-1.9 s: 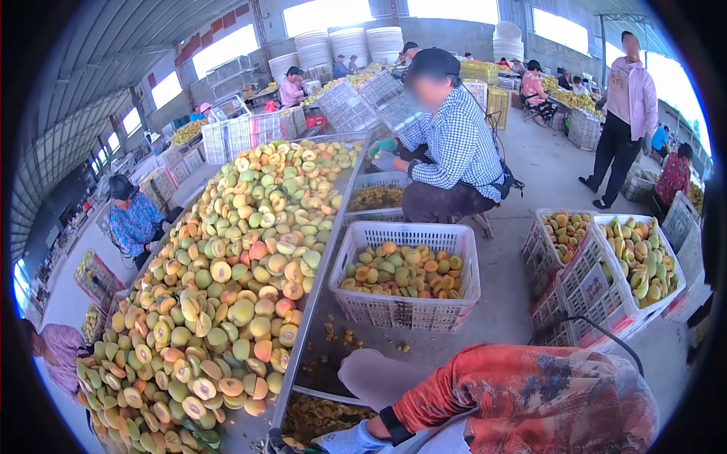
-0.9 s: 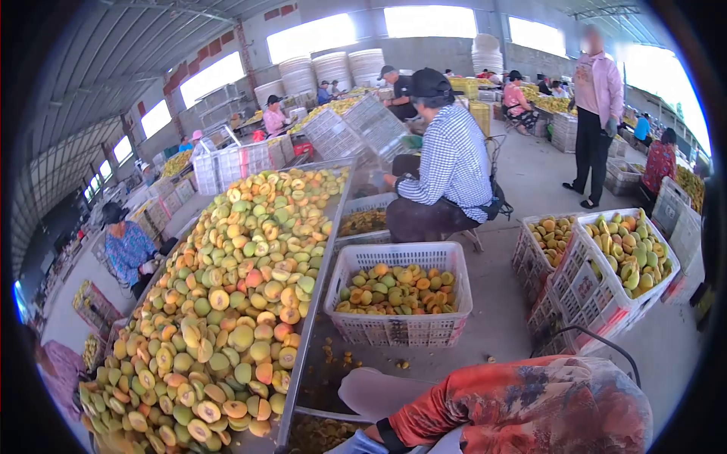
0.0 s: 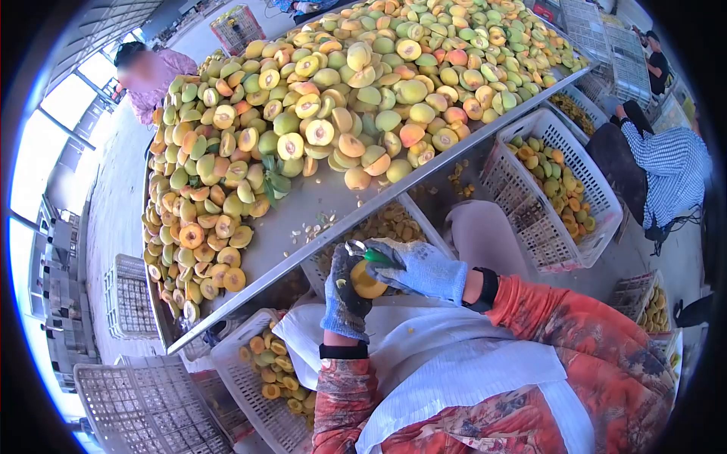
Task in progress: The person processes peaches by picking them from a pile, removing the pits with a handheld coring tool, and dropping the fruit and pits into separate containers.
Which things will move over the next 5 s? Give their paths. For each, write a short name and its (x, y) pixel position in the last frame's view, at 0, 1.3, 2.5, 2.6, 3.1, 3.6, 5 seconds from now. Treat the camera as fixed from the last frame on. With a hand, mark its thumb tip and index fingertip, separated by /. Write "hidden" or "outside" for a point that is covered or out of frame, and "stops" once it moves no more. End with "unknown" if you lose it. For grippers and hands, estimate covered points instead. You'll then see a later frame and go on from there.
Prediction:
green-handled coring tool: (374, 257) (403, 231) (386, 237) (389, 239) (395, 246) (377, 250) (377, 268)
yellow peach half: (319, 132) (319, 132) (365, 234) (369, 236) (365, 238) (363, 230) (343, 249)
left hand: (355, 259)/(362, 245) (282, 200)/(269, 184) (343, 214)/(361, 207) (351, 220)/(363, 210) (351, 225)/(363, 220) (358, 222)/(347, 207) (327, 233)/(337, 222)
right hand: (381, 272)/(372, 242) (404, 247)/(399, 224) (394, 253)/(402, 235) (399, 254)/(406, 237) (394, 265)/(397, 245) (387, 278)/(375, 264) (387, 299)/(372, 295)

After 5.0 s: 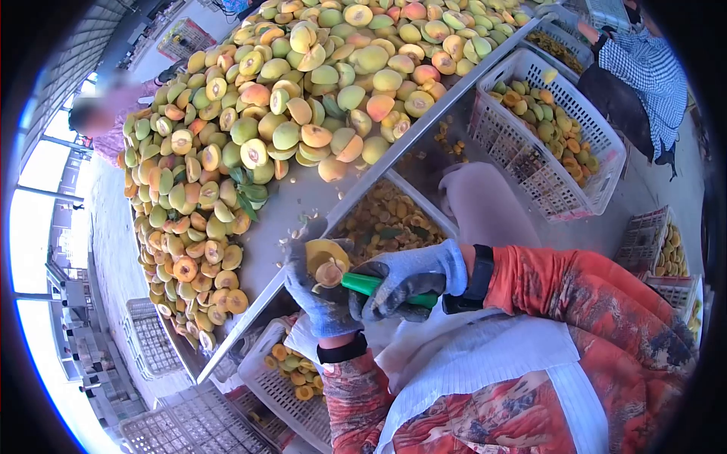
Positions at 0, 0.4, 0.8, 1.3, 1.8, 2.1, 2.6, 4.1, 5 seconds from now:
green-handled coring tool: (361, 284) (350, 260) (360, 271) (352, 302) (367, 247) (373, 210) (358, 236) (378, 275) (366, 273)
yellow peach half: (325, 262) (326, 257) (335, 273) (323, 285) hidden hidden hidden hidden hidden
yellow peach half: (253, 153) (253, 153) (253, 153) (253, 153) (253, 153) (254, 181) (259, 248) (348, 271) (360, 253)
left hand: (302, 251)/(312, 233) (331, 257)/(310, 238) (313, 260)/(325, 240) (287, 284)/(294, 265) (234, 241)/(218, 230) (266, 150)/(238, 144) (242, 250)/(238, 233) (326, 253)/(326, 239) (351, 249)/(344, 226)
right hand: (378, 319)/(363, 312) (354, 278)/(353, 260) (373, 284)/(371, 256) (361, 316)/(350, 300) (373, 269)/(364, 242) (378, 224)/(369, 207) (366, 255)/(358, 230) (400, 292)/(380, 263) (389, 314)/(390, 307)

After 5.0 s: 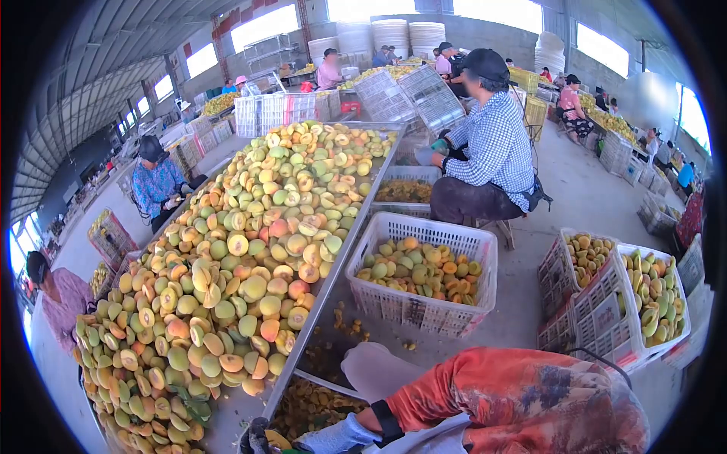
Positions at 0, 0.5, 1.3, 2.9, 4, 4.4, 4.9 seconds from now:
green-handled coring tool: (291, 451) (291, 428) (282, 443) (300, 428) outside (301, 453) outside
yellow peach half: (276, 439) (258, 442) (262, 447) hidden hidden hidden hidden
yellow peach half: hidden hidden hidden (213, 415) outside (279, 449) outside
left hand: (268, 438)/(260, 426) (254, 441)/(243, 430) (243, 445)/(243, 428) (215, 423)/(207, 408) outside (256, 447)/(259, 439) (269, 447)/(268, 441)
right hand: outside (289, 441)/(290, 439) (298, 452)/(286, 433) (308, 442)/(298, 427) outside outside/(304, 448) outside

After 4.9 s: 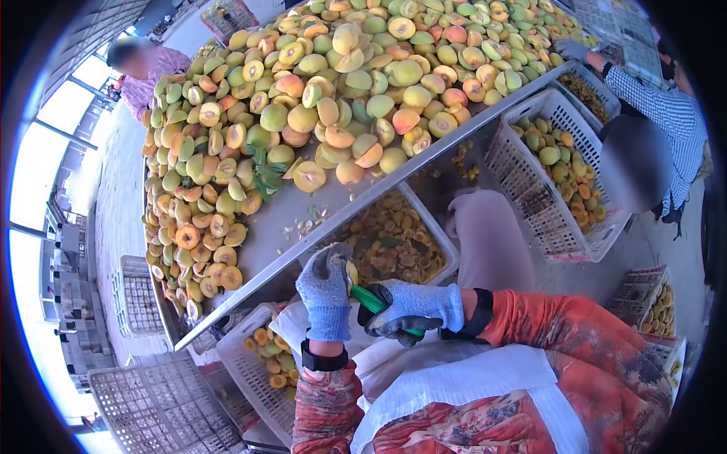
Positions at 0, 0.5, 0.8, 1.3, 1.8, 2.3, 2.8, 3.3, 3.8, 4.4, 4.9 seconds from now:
green-handled coring tool: (366, 297) (365, 274) (367, 257) (372, 245) (384, 232) (354, 258) (363, 264) (371, 270) (374, 284) (371, 283) (377, 283)
yellow peach half: (351, 274) (346, 251) (339, 240) hidden hidden hidden hidden hidden hidden hidden hidden
yellow peach half: (309, 176) (309, 176) (309, 176) (309, 176) (294, 179) (330, 254) (336, 262) (344, 257) (353, 267) (344, 266) (357, 275)
peach pit: (339, 268) (339, 256) (405, 221) hidden hidden hidden hidden hidden hidden hidden hidden
left hand: (334, 254)/(338, 246) (324, 228)/(349, 223) (309, 217)/(328, 212) (250, 244)/(252, 239) (301, 179)/(291, 173) (302, 249)/(321, 232) (311, 251)/(319, 225) (327, 245)/(327, 232) (328, 251)/(336, 241) (325, 258)/(325, 247) (332, 252)/(347, 251)
right hand: (371, 327)/(365, 320) (386, 300)/(364, 300) (385, 287)/(361, 277) (375, 268)/(372, 261) (381, 254)/(384, 244) (379, 267)/(369, 243) (394, 272)/(378, 246) (379, 298)/(375, 274) (379, 317)/(370, 294) (383, 316)/(379, 303) (391, 316)/(388, 302)

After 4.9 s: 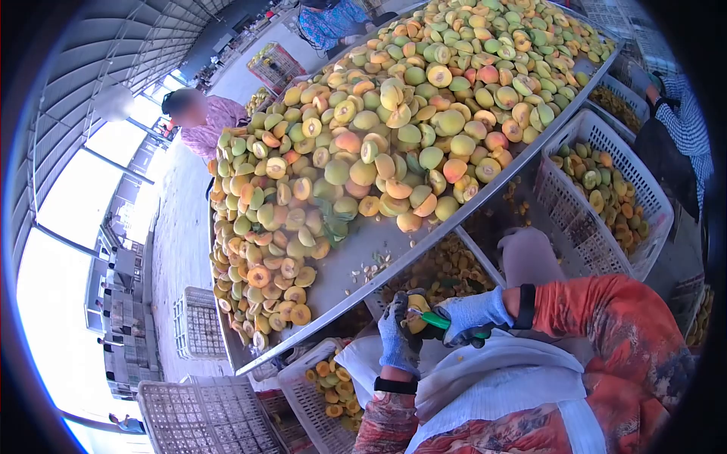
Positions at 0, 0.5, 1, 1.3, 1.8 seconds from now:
green-handled coring tool: (433, 319) (433, 299) (418, 309) stops
yellow peach half: (416, 312) (411, 293) (403, 290) (402, 299) (402, 297)
left hand: (395, 294)/(408, 292) (392, 286)/(400, 275) (386, 282)/(386, 270) (387, 290)/(385, 279) (383, 284)/(392, 278)
right hand: (443, 346)/(442, 334) (436, 322)/(442, 311) (424, 324)/(425, 311) (429, 331)/(423, 320) (423, 336)/(425, 333)

